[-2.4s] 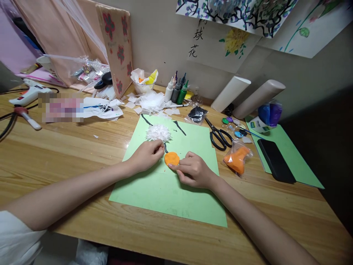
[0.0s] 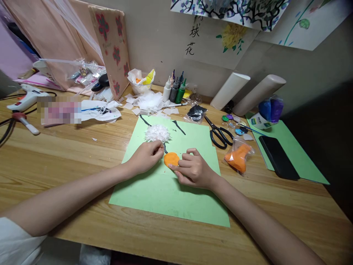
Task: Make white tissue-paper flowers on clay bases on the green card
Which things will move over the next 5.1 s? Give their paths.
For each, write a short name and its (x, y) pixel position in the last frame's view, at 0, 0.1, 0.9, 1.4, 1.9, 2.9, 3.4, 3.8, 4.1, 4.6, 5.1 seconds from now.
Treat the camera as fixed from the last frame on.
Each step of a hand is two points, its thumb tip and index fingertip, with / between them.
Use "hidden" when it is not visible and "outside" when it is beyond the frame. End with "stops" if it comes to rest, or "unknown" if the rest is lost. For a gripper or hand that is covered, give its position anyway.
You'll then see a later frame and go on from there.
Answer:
left hand: (162, 150)/(161, 155) (162, 150)/(161, 155) (162, 150)/(161, 155) (162, 150)/(161, 155) (163, 150)/(161, 155) (162, 149)/(161, 155) (162, 150)/(161, 155) (162, 149)/(161, 155) (162, 149)/(161, 155) (162, 150)/(162, 155) (163, 156)/(170, 154)
right hand: (176, 170)/(170, 168) (177, 170)/(174, 171) (180, 164)/(176, 164) (181, 169)/(175, 168) (182, 163)/(180, 166) (184, 167)/(180, 168) (183, 161)/(178, 162) (184, 163)/(186, 170) (184, 162)/(182, 166) (183, 161)/(177, 161) (180, 161)/(171, 155)

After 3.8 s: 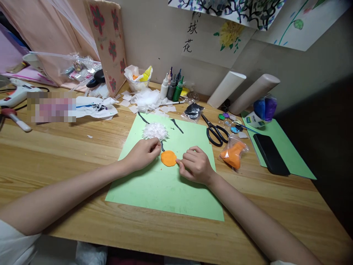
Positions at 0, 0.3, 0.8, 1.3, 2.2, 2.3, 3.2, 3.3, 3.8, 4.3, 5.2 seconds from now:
left hand: (159, 147)/(158, 153) (159, 147)/(158, 153) (159, 147)/(158, 153) (160, 154)/(167, 151) (165, 163)/(167, 156) (166, 163)/(168, 156) (169, 165)/(174, 156) (170, 166)/(174, 158) (166, 159)/(169, 158) (168, 163)/(169, 159) (172, 176)/(177, 158)
right hand: (181, 161)/(182, 167) (181, 159)/(179, 164) (179, 158)/(173, 159) (177, 159)/(168, 153) (181, 153)/(173, 148) (182, 152)/(173, 147) (187, 142)/(178, 141) stops

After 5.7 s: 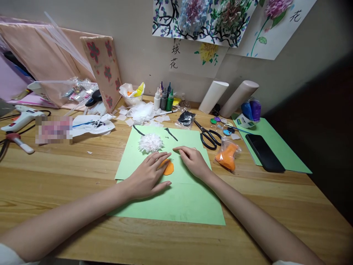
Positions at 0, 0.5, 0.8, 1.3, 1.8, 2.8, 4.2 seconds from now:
orange clay disc: (169, 168) (169, 168) (170, 168) (169, 167) (170, 170) (167, 169) (163, 162)
left hand: (170, 183)/(172, 164) (169, 181)/(172, 163) (171, 188)/(174, 164) (171, 188)/(175, 164) (171, 184)/(176, 169) (159, 173)/(171, 158) (129, 160)/(130, 149)
right hand: (180, 150)/(173, 151) (180, 151)/(172, 150) (180, 151)/(172, 150) (180, 151)/(173, 150) (179, 152)/(173, 151) (180, 149)/(176, 147) (168, 169)/(169, 149)

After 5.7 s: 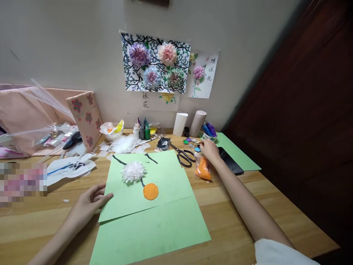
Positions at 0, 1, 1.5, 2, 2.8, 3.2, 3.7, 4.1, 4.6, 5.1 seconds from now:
bag of orange clay: (203, 167) (204, 166) (205, 166) (205, 167) (208, 161) (206, 163) (205, 166) (204, 164) (205, 166) (203, 169)
left hand: (115, 193)/(111, 186) (100, 187)/(99, 178) (207, 186)/(209, 174) (202, 157)/(198, 153) (212, 149)/(209, 148) (207, 148)/(206, 150) (213, 158)/(210, 157) (210, 153)/(208, 155) (208, 154)/(207, 156) (209, 155)/(204, 157)
right hand: (201, 144)/(197, 144) (188, 162)/(193, 156) (212, 162)/(210, 157) (208, 161)/(210, 159) (214, 156)/(218, 154) (215, 158)/(213, 150) (212, 159)/(215, 158) (213, 159)/(214, 157) (216, 156)/(213, 159) (217, 155)/(212, 159)

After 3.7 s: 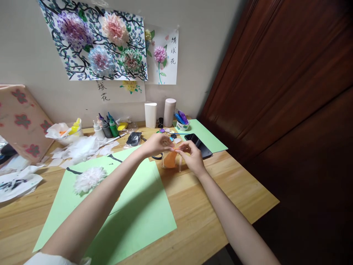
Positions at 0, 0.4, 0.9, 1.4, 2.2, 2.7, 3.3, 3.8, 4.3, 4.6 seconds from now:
wooden craft stick: (180, 162) (180, 163) hidden hidden (193, 171) (182, 169) (136, 171) (135, 168) (137, 168) (129, 180)
small white tissue square: hidden hidden hidden hidden hidden hidden hidden (65, 152) (104, 186) (110, 186)
left hand: (176, 149)/(174, 149) (174, 144)/(173, 147) (173, 145)/(172, 148) (175, 145)/(171, 149) (107, 163)/(112, 160) (80, 157)/(81, 157) (80, 152)/(82, 153) (67, 153)/(73, 154) (100, 182)/(104, 182) (104, 185)/(108, 186)
right hand: (176, 150)/(180, 148) (176, 150)/(179, 147) (179, 147)/(179, 149) (182, 145)/(179, 150) (191, 160)/(189, 166) (163, 171)/(170, 171) (133, 165)/(135, 173) (133, 163)/(133, 170) (134, 163)/(129, 165) (115, 185)/(120, 181)

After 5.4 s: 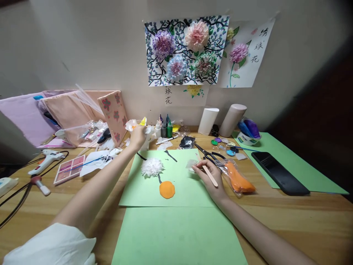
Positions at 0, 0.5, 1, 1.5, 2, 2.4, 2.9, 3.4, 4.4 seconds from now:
wooden craft stick: (208, 174) (218, 170) (208, 176) (194, 177) (205, 185) (187, 186) (195, 186) (187, 156) (180, 150)
small white tissue square: (191, 166) (203, 161) (189, 166) (174, 171) (167, 189) (166, 184) (167, 183) (168, 188) (167, 187)
pile of white tissue squares: (147, 137) (194, 157) (184, 158) (184, 158) (184, 158) (184, 158) (184, 158) (180, 159) (208, 154)
left hand: (145, 132)/(148, 132) (190, 159)/(192, 154) (171, 176)/(175, 175) (168, 169)/(168, 172) (163, 182)/(162, 184) (162, 182)/(162, 183) (163, 181)/(162, 183) (164, 186)/(163, 187) (163, 185)/(162, 187)
right hand: (194, 166)/(199, 168) (207, 161)/(210, 162) (193, 168)/(198, 166) (181, 172)/(186, 170) (197, 174)/(191, 171) (182, 185)/(178, 182) (187, 185)/(182, 183) (180, 167)/(182, 159) (176, 156)/(177, 152)

